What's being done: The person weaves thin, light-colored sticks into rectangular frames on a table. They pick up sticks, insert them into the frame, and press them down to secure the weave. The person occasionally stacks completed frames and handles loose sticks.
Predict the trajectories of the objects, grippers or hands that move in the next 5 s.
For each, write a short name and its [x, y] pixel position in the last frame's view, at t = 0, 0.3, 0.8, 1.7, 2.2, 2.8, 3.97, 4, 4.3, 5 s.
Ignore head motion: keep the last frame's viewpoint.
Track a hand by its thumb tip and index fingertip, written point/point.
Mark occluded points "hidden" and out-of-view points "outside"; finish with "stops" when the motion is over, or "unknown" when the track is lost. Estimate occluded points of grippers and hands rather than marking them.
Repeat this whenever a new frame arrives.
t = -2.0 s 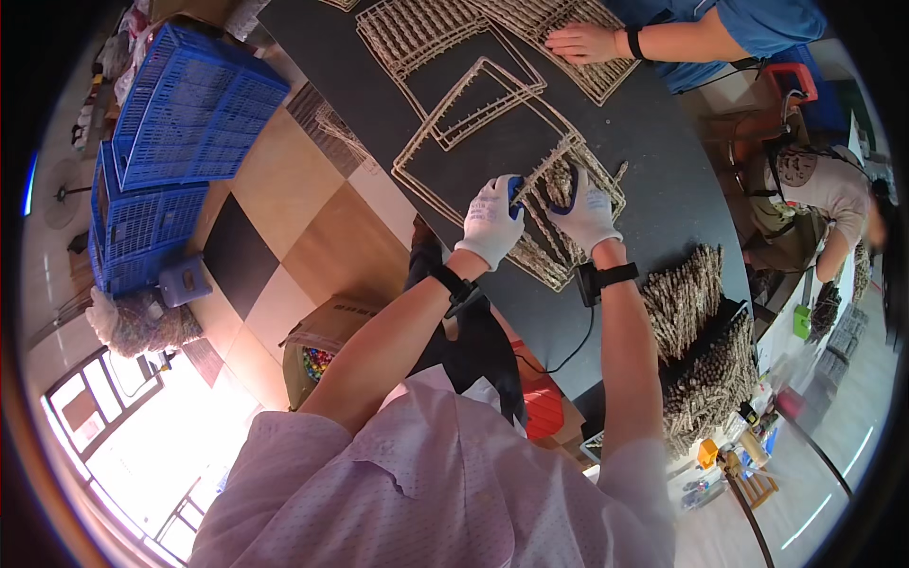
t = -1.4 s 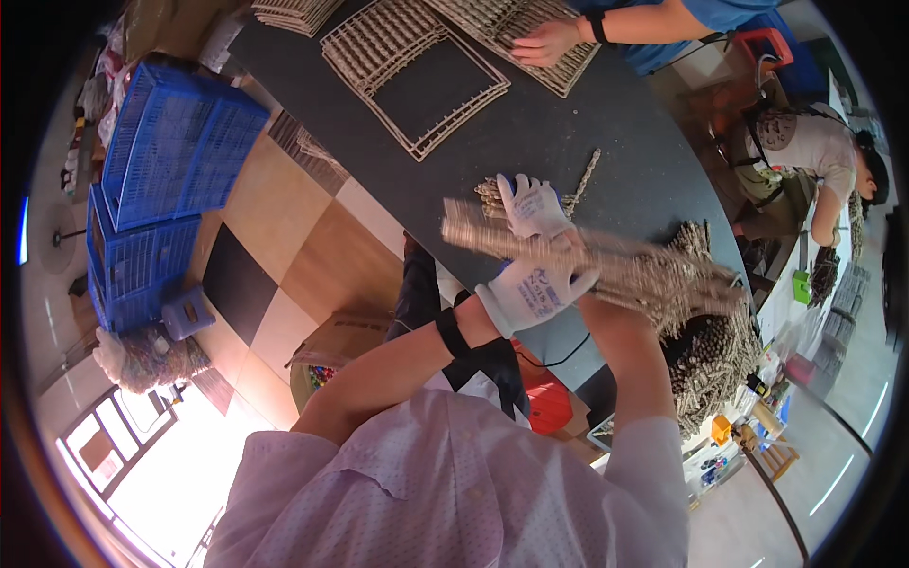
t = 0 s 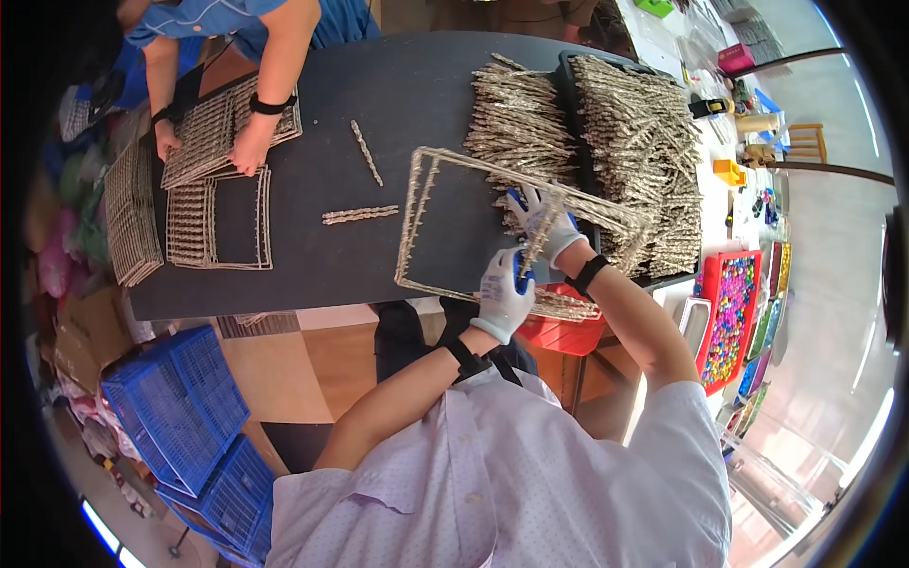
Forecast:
stack of empty rectangular frames: [525, 234] [477, 245] [412, 246] [287, 230] [265, 236] [259, 244] [268, 218] [267, 218] [249, 235] [305, 220]
handful of twisted sticks: hidden hidden hidden hidden hidden [319, 280] [315, 252] [312, 240] [299, 225] [409, 171]
left hand: [526, 276]/[523, 251] [485, 276]/[476, 253] [431, 288]/[420, 267] [312, 273]/[293, 243] [283, 257]/[269, 238] [272, 239]/[282, 233] [281, 228]/[273, 212] [283, 227]/[277, 210] [255, 229]/[259, 215] [313, 215]/[323, 209]
right hand: [525, 228]/[512, 191] [496, 231]/[480, 204] [441, 255]/[438, 245] [338, 293]/[346, 284] [327, 298]/[326, 272] [331, 297]/[328, 270] [318, 250]/[314, 235] [316, 247]/[313, 233] [307, 237]/[298, 216] [442, 111]/[414, 113]

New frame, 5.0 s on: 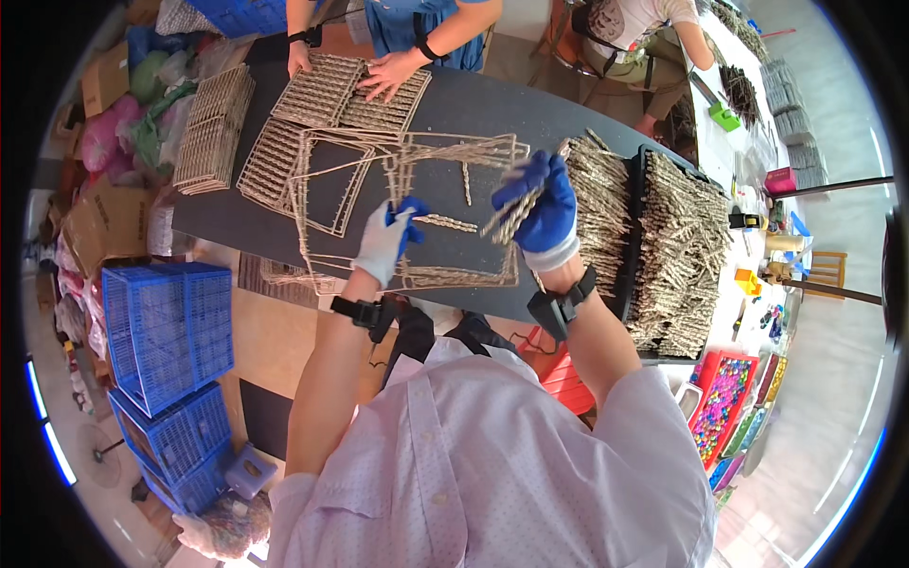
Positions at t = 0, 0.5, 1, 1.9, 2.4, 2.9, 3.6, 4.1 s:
stack of empty rectangular frames: [401, 206] [404, 217] [399, 210] [376, 195] [384, 202] [382, 206] [338, 203] [318, 207]
handful of twisted sticks: [523, 199] [555, 187] [441, 239] [535, 247] hidden hidden hidden hidden
small bunch of twisted sticks: hidden hidden hidden hidden hidden hidden [447, 163] [458, 206]
left hand: [411, 205]/[419, 204] [403, 217]/[413, 212] [413, 207]/[422, 203] [400, 199]/[399, 191] [407, 215]/[401, 204] [398, 232]/[393, 216] [372, 233]/[363, 211] [342, 210]/[341, 201]
right hand: [560, 164]/[542, 158] [603, 163]/[595, 162] [431, 279]/[422, 264] [512, 237]/[514, 216] [443, 224]/[446, 207] [537, 102]/[515, 118] [450, 178]/[443, 166] [452, 250]/[441, 202]

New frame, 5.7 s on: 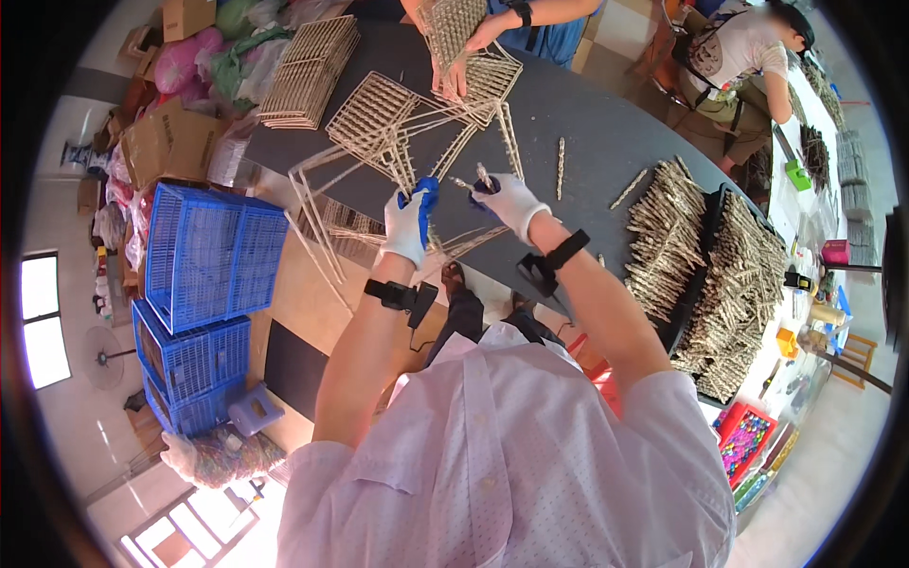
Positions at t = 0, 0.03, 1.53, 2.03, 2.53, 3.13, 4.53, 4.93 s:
stack of empty rectangular frames: [405, 192] [405, 191] [444, 197] [387, 197] [350, 234] [354, 237] [338, 260] [326, 271]
small bunch of twisted sticks: [477, 182] [476, 181] [457, 268] [520, 236] [664, 247] hidden hidden hidden
left hand: [423, 187]/[423, 177] [422, 189]/[423, 179] [461, 207]/[462, 199] [381, 199]/[389, 196] [340, 235]/[349, 227] [345, 238]/[356, 231] [335, 260]/[342, 254] [323, 273]/[330, 266]
right hand: [470, 202]/[473, 196] [473, 195]/[476, 191] [476, 281]/[467, 258] [514, 240]/[515, 221] [674, 256]/[685, 251] [651, 235]/[675, 230] [596, 276]/[608, 262] [523, 221]/[518, 201]

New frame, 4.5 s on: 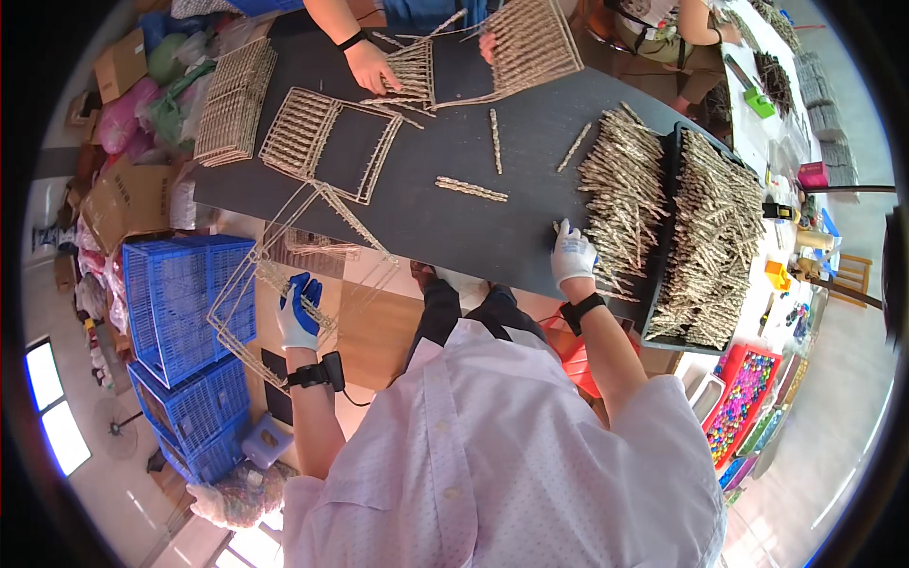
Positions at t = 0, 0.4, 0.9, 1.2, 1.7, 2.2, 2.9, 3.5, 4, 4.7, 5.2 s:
stack of empty rectangular frames: [295, 284] [288, 297] [278, 303] [275, 298] [289, 291] [286, 342] [319, 280] hidden hidden hidden hidden
pair of twisted sticks: [472, 189] [464, 188] [485, 129] [497, 124] [601, 176] hidden hidden hidden hidden hidden hidden
single twisted stick: [496, 141] [496, 141] [492, 125] [496, 123] [604, 175] hidden hidden hidden hidden hidden hidden
single twisted stick: hidden hidden hidden hidden hidden hidden hidden hidden [530, 186] [533, 186] [567, 175]
stack of half-woven frames: [330, 142] [330, 142] [330, 142] [330, 142] [330, 142] [330, 142] [330, 142] [330, 142] [340, 139] [351, 168] [332, 172]
left hand: [293, 285]/[299, 277] [285, 299]/[291, 291] [275, 308]/[281, 302] [274, 302]/[278, 296] [287, 296]/[289, 289] [294, 333]/[291, 335] [324, 272]/[327, 279] [307, 240]/[304, 237] [361, 193]/[356, 163] [347, 250]/[355, 234] [342, 232]/[326, 210]
right hand: [558, 244]/[569, 227] [469, 204]/[461, 184] [486, 155]/[498, 127] [501, 152]/[515, 128] [618, 190]/[610, 169] [613, 176]/[623, 153] [487, 215]/[491, 192] [449, 226]/[455, 202] [427, 228]/[436, 212] [520, 207]/[536, 194] [546, 200]/[557, 187]

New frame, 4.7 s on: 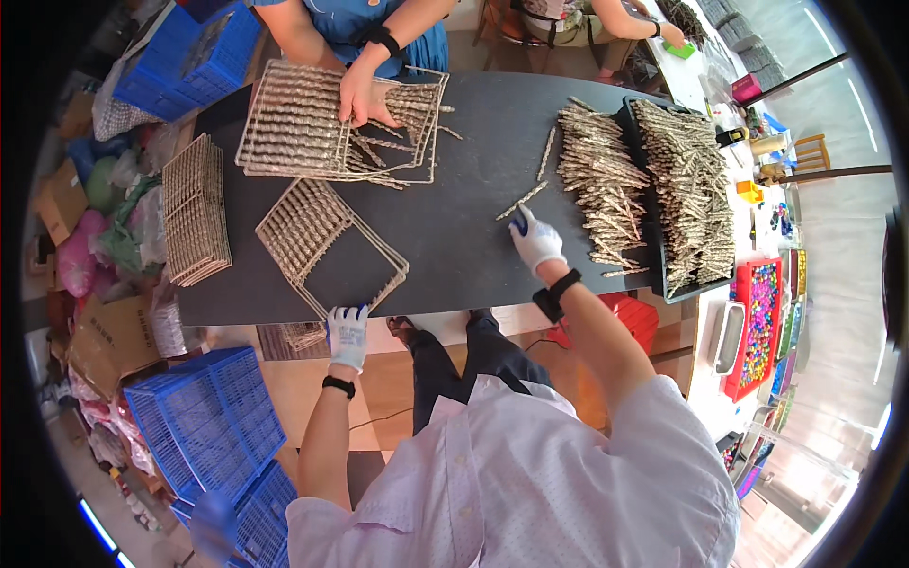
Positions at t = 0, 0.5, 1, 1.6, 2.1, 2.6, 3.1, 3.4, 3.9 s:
single twisted stick: [521, 202] [545, 180] stops
stack of half-woven frames: [334, 244] [318, 254] [316, 264] [332, 285] [347, 280] [353, 282] [356, 279] [362, 281] [355, 274]
left hand: [360, 325]/[362, 308] [351, 310]/[328, 294] [361, 295]/[347, 288] [354, 346]/[358, 328] [348, 338]/[352, 327] [344, 273]/[312, 265] [352, 265]/[320, 258] [358, 266]/[326, 257] [354, 265]/[332, 256]
right hand: [513, 225]/[522, 207] [531, 210]/[537, 194] [468, 244]/[472, 226] [393, 234]/[408, 216] [402, 251]/[401, 252] [407, 249]/[408, 243] [409, 243]/[414, 239] [413, 243]/[424, 236] [394, 212]/[407, 213]

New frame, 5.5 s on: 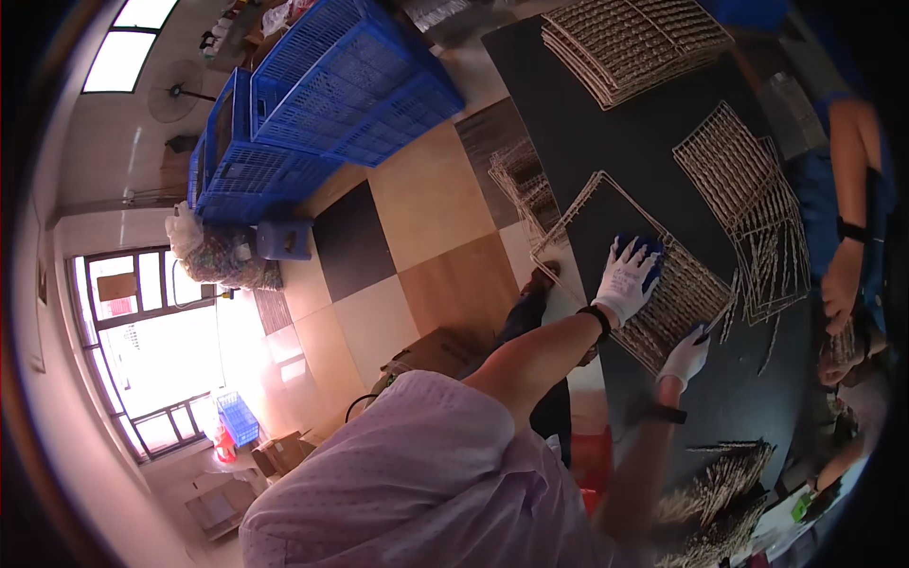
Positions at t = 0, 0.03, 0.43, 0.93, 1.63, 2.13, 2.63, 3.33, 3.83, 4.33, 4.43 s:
left hand: [653, 280]/[651, 256] [653, 281]/[651, 256] [647, 275]/[647, 248] [643, 304]/[627, 266] [648, 297]/[642, 271] [651, 278]/[628, 267] [665, 246]/[626, 250] [640, 278]/[632, 263] stops
right hand: [699, 327]/[701, 331] [700, 325]/[701, 330] [677, 328]/[704, 314] [646, 305]/[668, 280] [665, 300]/[686, 281] [648, 301]/[667, 281] [643, 297]/[662, 279] [620, 322]/[664, 275] [625, 320]/[659, 276] [629, 311]/[655, 276] [627, 309]/[657, 275]

